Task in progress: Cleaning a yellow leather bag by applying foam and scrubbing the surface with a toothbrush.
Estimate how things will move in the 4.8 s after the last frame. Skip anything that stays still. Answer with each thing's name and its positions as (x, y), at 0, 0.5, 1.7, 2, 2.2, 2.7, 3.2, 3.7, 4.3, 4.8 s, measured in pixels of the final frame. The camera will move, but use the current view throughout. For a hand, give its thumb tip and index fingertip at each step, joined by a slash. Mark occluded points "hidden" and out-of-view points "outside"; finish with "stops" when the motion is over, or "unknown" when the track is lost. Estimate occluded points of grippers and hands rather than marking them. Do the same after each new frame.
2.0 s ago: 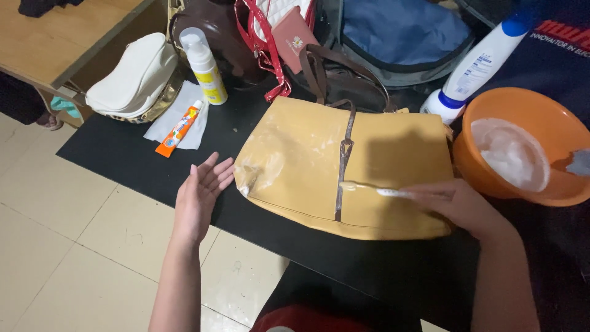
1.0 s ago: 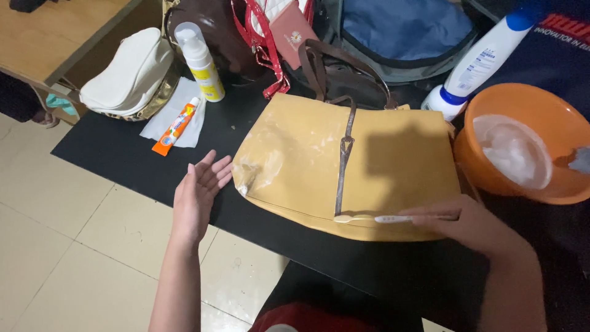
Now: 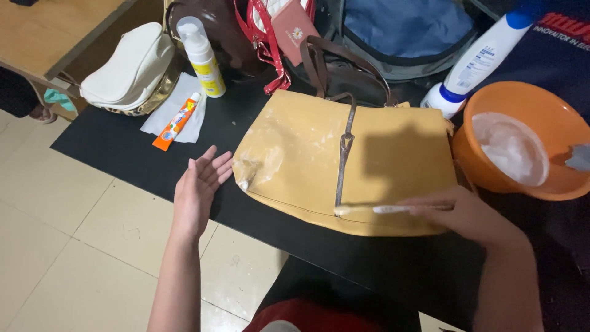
white and yellow toothbrush: (395, 209) (392, 204) (390, 202) (389, 199) (391, 197) (387, 189) (383, 143) (382, 132) (380, 156) (383, 181)
right hand: (410, 213)/(399, 205) (408, 208)/(397, 201) (414, 211)/(401, 198) (401, 205)/(396, 196) (411, 203)/(399, 193) (399, 189)/(394, 189) (400, 141)/(392, 142) (398, 132)/(390, 132) (400, 159)/(390, 158) (394, 180)/(391, 175)

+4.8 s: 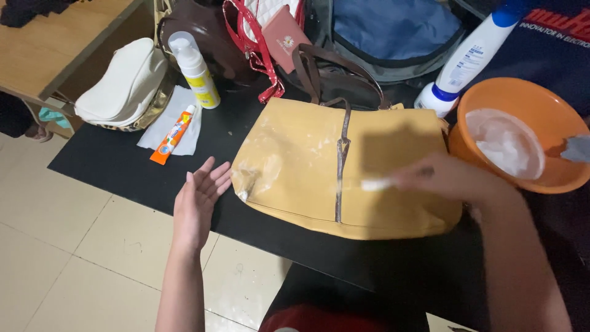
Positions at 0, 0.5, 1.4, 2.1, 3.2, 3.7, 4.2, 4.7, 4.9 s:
white and yellow toothbrush: (381, 184) (382, 208) (372, 200) (362, 210) (343, 239) (349, 246) (355, 242) (358, 233) (356, 230)
right hand: (392, 182)/(389, 178) (394, 210)/(382, 206) (384, 198)/(382, 204) (376, 209)/(371, 210) (352, 262)/(344, 236) (357, 270)/(351, 243) (364, 268)/(357, 243) (364, 260)/(359, 233) (366, 256)/(357, 230)

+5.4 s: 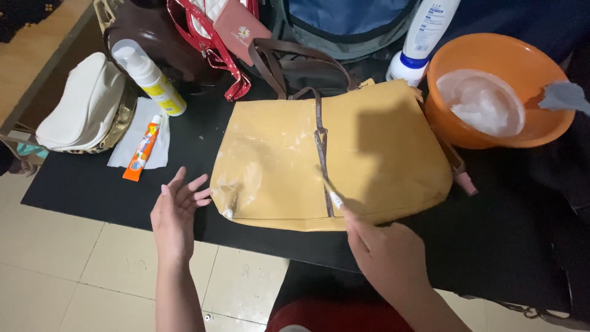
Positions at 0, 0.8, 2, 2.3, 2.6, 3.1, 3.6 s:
white and yellow toothbrush: (341, 207) (331, 217) (314, 223) (312, 222) (316, 227) (308, 230) (295, 241)
right hand: (354, 227)/(344, 206) (344, 244)/(332, 214) (340, 265)/(315, 226) (338, 261)/(311, 224) (334, 264)/(317, 230) (322, 260)/(307, 221) (305, 276)/(297, 248)

